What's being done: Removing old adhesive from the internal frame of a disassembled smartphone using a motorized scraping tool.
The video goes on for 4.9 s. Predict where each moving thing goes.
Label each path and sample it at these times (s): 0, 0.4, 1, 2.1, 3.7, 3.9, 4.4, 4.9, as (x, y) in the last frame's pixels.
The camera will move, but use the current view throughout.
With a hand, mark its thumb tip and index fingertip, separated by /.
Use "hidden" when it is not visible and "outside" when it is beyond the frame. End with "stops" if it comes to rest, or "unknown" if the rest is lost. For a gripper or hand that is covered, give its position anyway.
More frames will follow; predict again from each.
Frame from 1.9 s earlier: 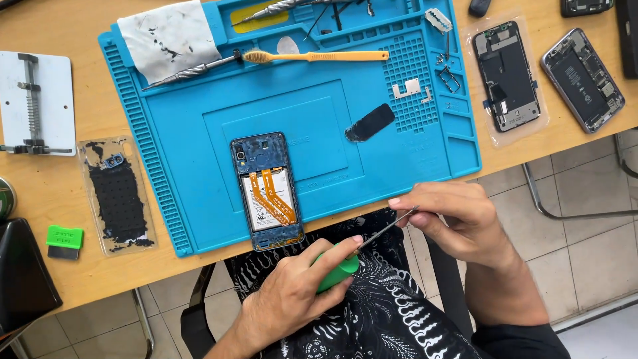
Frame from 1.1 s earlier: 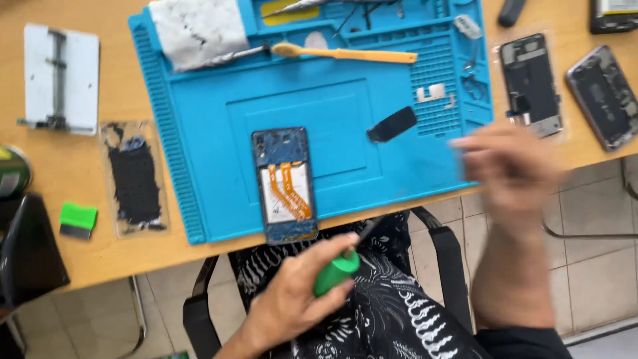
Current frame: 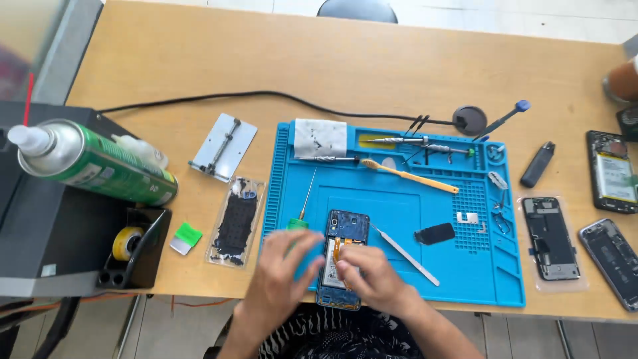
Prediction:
green motorized scraping tool: (296, 228) (296, 228) (296, 228) (296, 228) (296, 228) (289, 235) (340, 261) (476, 306)
left hand: (322, 257)/(319, 234) (285, 320)/(284, 309) (155, 343)/(171, 342) (239, 309)/(239, 305) (197, 280)/(190, 276) (308, 249)/(283, 213) (348, 270)/(344, 231) (392, 254)/(402, 244)
right hand: (339, 262)/(346, 277) (287, 313)/(300, 324) (271, 357)/(280, 358) outside (534, 232)/(546, 219) (417, 256)/(422, 240) (375, 302)/(382, 256) (470, 316)/(471, 277)

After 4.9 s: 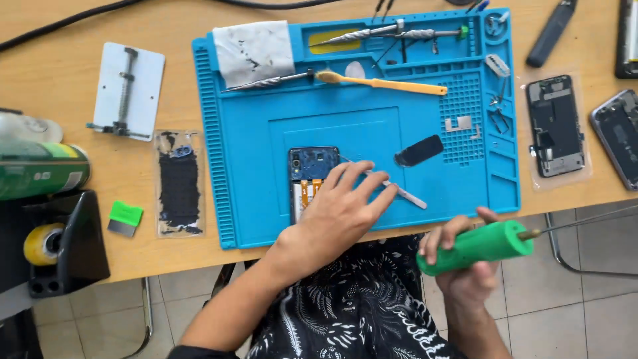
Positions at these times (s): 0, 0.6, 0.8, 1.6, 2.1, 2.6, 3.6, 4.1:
green motorized scraping tool: (483, 245) (496, 252) (479, 244) (422, 202) (404, 187) stops
silver tweezers: (399, 190) (346, 118) (281, 124) (270, 137) stops
left hand: (380, 200)/(392, 187) (319, 126)/(336, 117) (266, 125)/(278, 119) (330, 274)/(333, 214) (330, 256)/(321, 212) stops
right hand: (477, 260)/(478, 213) (505, 259)/(498, 224) (503, 257)/(486, 218) (406, 218)/(417, 183) (386, 203)/(401, 171) (383, 199)/(397, 171) stops

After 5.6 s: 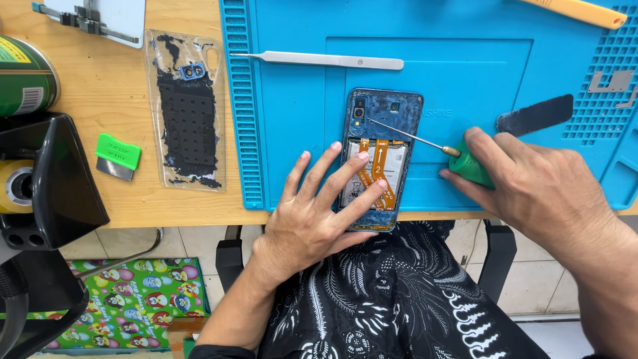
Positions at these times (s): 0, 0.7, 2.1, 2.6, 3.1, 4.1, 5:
green motorized scraping tool: (471, 166) (471, 165) (474, 167) (474, 165) (475, 168) (507, 170) (492, 167)
left hand: (383, 236)/(383, 184) (382, 236)/(383, 184) (382, 235)/(383, 183) (383, 235)/(383, 183) (382, 236)/(383, 183) (402, 178)/(393, 114) (321, 138)/(316, 139)
right hand: (447, 177)/(480, 146) (448, 178)/(482, 149) (450, 179)/(482, 147) (450, 178)/(482, 146) (451, 179)/(483, 147) (478, 182)/(513, 140) (464, 177)/(501, 148)

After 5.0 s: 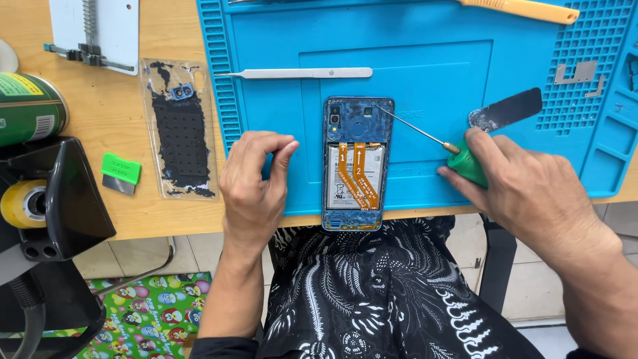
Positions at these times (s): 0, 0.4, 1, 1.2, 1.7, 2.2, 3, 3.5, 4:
green motorized scraping tool: (468, 163) (465, 163) (462, 161) (457, 159) (452, 162) (449, 156) (432, 242) (368, 305) (547, 212)
left hand: (295, 145)/(291, 146) (297, 142)/(296, 143) (301, 141)/(299, 144) (302, 141)/(301, 145) (302, 140)/(300, 145) (304, 140)/(302, 144) (321, 262)/(313, 251) outside/(241, 337) (233, 200)/(236, 205)
right hand: (443, 174)/(474, 144) (441, 174)/(473, 146) (437, 171)/(473, 146) (434, 168)/(470, 147) (430, 169)/(466, 150) (426, 166)/(461, 145) (408, 269)/(410, 223) (365, 328)/(348, 283) (534, 200)/(533, 154)

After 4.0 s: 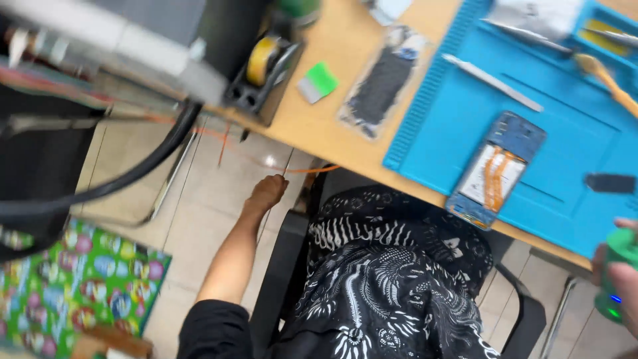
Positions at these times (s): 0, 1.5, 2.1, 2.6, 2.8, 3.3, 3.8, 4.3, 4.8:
green motorized scraping tool: (618, 271) (543, 299) (525, 292) (519, 290) stops
opened blue smartphone with orange flex cables: (495, 171) (467, 184) (461, 179) stops
left hand: (284, 182)/(280, 189) (437, 214)/(516, 207) (525, 251)/(537, 218) (519, 245)/(535, 221) (520, 243)/(535, 220) (521, 241)/(536, 221) stops
right hand: (610, 257)/(615, 223) (553, 287)/(509, 275) (526, 271)/(494, 271) (522, 269)/(487, 270) stops

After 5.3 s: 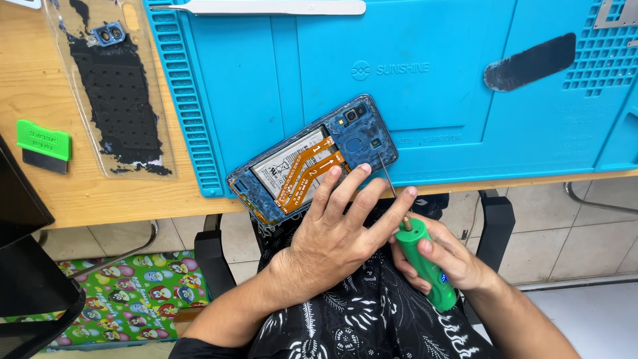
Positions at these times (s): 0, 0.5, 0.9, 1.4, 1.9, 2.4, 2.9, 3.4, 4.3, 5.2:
green motorized scraping tool: (424, 259) (420, 255) (444, 250) (549, 267) (537, 148) (434, 150) (433, 153) (413, 161) (410, 164) (398, 164)
opened blue smartphone with orange flex cables: (311, 161) (310, 161) (316, 164) (301, 277) (354, 150) (341, 151) (343, 146) (344, 143) (347, 141) (349, 141)
left hand: (394, 212)/(410, 192) (391, 220)/(401, 199) (338, 188)/(293, 118) (312, 307)/(310, 263) (335, 217)/(325, 196) (310, 193)/(269, 146) (323, 180)/(263, 137) (321, 181)/(258, 137) (315, 183)/(277, 170) (317, 182)/(268, 188)
right hand: (418, 242)/(394, 245) (416, 246)/(392, 238) (445, 252)/(417, 227) (566, 282)/(529, 229) (491, 177)/(528, 108) (413, 174)/(430, 113) (413, 175)/(430, 120) (392, 179)/(413, 133) (390, 183)/(408, 135) (378, 183)/(399, 141)

